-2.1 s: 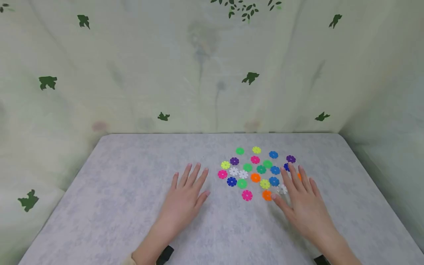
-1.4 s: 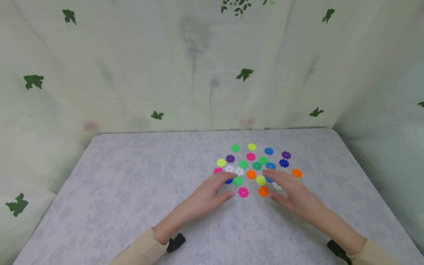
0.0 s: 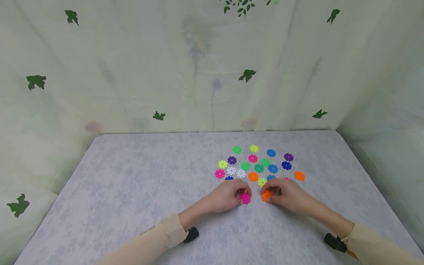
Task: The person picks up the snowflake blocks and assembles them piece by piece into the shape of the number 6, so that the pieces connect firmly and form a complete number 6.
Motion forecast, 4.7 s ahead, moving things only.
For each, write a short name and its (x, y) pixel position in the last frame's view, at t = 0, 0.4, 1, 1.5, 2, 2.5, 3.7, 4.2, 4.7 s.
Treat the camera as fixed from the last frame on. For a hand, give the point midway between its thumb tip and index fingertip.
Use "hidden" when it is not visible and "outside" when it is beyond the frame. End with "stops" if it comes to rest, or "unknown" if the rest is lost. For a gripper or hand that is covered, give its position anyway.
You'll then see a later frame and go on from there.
pink snowflake block: (245, 198) (238, 196) (221, 180) (222, 194) (226, 199) (226, 204) (223, 202) stops
orange snowflake block: (266, 196) (266, 193) (252, 190) (241, 195) (235, 197) (232, 202) (227, 193) stops
left hand: (239, 198) (234, 197) (216, 180) (219, 191) (220, 196) (221, 199) (220, 197) stops
right hand: (258, 198) (258, 193) (245, 187) (236, 192) (230, 197) (228, 200) (269, 191) (275, 192) (275, 196)

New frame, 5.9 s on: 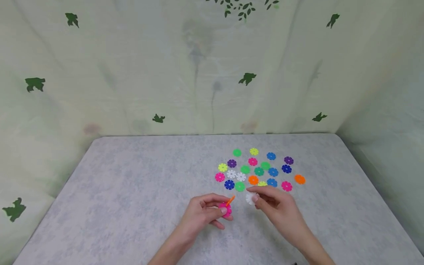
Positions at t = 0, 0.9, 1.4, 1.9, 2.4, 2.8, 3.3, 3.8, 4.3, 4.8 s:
pink snowflake block: (225, 210) (230, 218) (230, 218) (228, 229) (224, 224) (221, 223) (226, 223) (229, 222) (226, 226) (227, 225)
orange snowflake block: (230, 201) (236, 211) (236, 212) (232, 221) (226, 216) (221, 213) (223, 213) stops
white snowflake block: (252, 198) (242, 205) (242, 205) (235, 209) (228, 206) (222, 203) stops
orange snowflake block: (300, 179) (300, 179) (300, 179) (300, 179) (300, 179) (300, 179) (299, 178) (300, 178) (296, 181) (278, 184)
left hand: (223, 204) (228, 213) (228, 212) (231, 211) (223, 205) (216, 201) stops
right hand: (244, 194) (236, 201) (233, 200) (228, 206) (237, 199) (264, 193) (291, 179) (293, 179) (289, 181) (271, 185)

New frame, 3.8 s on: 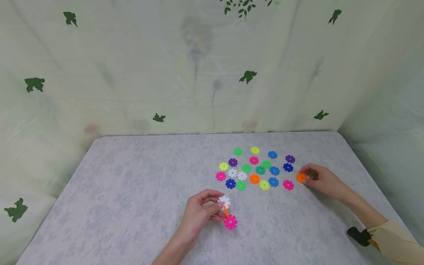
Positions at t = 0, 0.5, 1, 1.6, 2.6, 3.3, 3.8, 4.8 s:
pink snowflake block: (231, 222) (227, 225) (228, 224) (232, 226) (229, 236) (235, 232) (233, 228) (231, 229)
orange snowflake block: (227, 212) (225, 214) (226, 213) (229, 215) (229, 223) (231, 220) (230, 217) (229, 218)
white snowflake block: (224, 202) (225, 204) (225, 203) (228, 203) (231, 212) (231, 209) stops
orange snowflake block: (301, 177) (298, 180) (279, 184) (253, 192) (236, 205) (235, 201) stops
left hand: (217, 199) (219, 201) (218, 198) (222, 200) (225, 206) (227, 205) stops
right hand: (295, 178) (291, 180) (273, 184) (248, 191) (231, 203) (238, 194) (275, 187) (284, 188)

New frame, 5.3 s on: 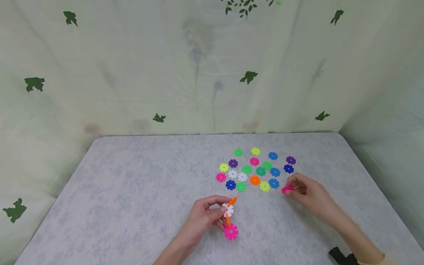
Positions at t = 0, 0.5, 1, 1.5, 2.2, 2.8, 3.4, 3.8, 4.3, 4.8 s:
pink snowflake block: (231, 232) (232, 228) (233, 230) (232, 235) (228, 235) (234, 244) (234, 240) (237, 238) (240, 238) (242, 239)
orange snowflake block: (229, 221) (229, 218) (229, 220) (230, 224) (227, 223) (229, 236) (229, 231) (231, 230) (232, 230) (234, 232)
white snowflake block: (228, 210) (227, 207) (228, 209) (230, 212) (228, 212) (226, 225) (223, 222) (224, 221) stops
orange snowflake block: (233, 202) (231, 198) (231, 200) (234, 205) (233, 207) (229, 216) (223, 213) (223, 211) (224, 212) (225, 214)
pink snowflake block: (287, 189) (266, 190) (249, 194) (243, 198) (240, 199) (232, 206) (225, 203) stops
left hand: (223, 205) (223, 203) (224, 202) (226, 207) (224, 207) (226, 205) (218, 199) (216, 197) (216, 198) (216, 201)
right hand: (279, 191) (258, 189) (242, 191) (237, 194) (233, 197) (226, 201) (248, 188) (259, 186) (259, 187) (258, 190)

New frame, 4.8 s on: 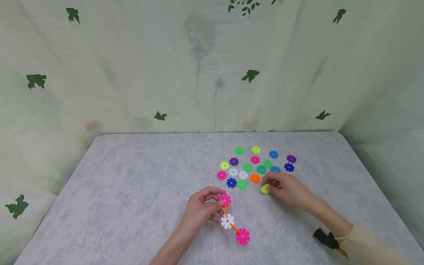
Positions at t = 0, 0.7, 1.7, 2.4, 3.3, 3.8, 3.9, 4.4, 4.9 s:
pink snowflake block: (242, 236) (244, 238) (243, 248) (246, 248) (242, 243) stops
orange snowflake block: (235, 229) (236, 230) (236, 238) (238, 240) (234, 235) stops
white snowflake block: (227, 221) (229, 222) (229, 228) (230, 231) (226, 226) stops
orange snowflake block: (226, 211) (228, 212) (229, 217) (230, 220) (224, 215) stops
pink snowflake block: (225, 200) (226, 202) (230, 207) (230, 209) (225, 205) stops
yellow snowflake block: (266, 189) (255, 191) (238, 198) (236, 201) (230, 197) stops
blue snowflake block: (274, 181) (274, 181) (274, 181) (274, 181) (274, 181) (275, 181) (275, 183) (272, 184) (261, 191)
left hand: (217, 198) (220, 199) (225, 202) (226, 204) (220, 200) stops
right hand: (259, 189) (248, 190) (233, 197) (232, 197) (269, 181) (268, 182) (268, 184) (264, 186) (250, 189)

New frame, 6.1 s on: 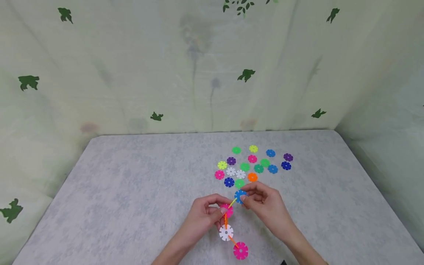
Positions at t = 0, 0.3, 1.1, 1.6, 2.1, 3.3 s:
pink snowflake block: (240, 251) (237, 253) (251, 244) (251, 234) (252, 229) (258, 232)
orange snowflake block: (233, 241) (231, 244) (244, 243) (242, 232) (244, 229) (248, 232)
white snowflake block: (226, 233) (225, 234) (234, 239) (233, 229) (234, 229) (239, 232)
orange snowflake block: (225, 221) (225, 222) (230, 231) (229, 224) (229, 224) (233, 226)
pink snowflake block: (227, 211) (227, 213) (226, 222) (223, 216) (221, 216) (225, 218)
yellow snowflake block: (233, 203) (232, 206) (229, 211) (224, 208) stops
blue snowflake block: (240, 197) (240, 199) (232, 200) (226, 199) (219, 196) (220, 198)
orange snowflake block: (252, 177) (252, 177) (252, 177) (252, 177) (253, 177) (254, 186)
left hand: (224, 206) (224, 210) (225, 202) (217, 200) (213, 194) (215, 196)
right hand: (234, 194) (234, 196) (225, 198) (237, 188) (248, 176) (246, 185)

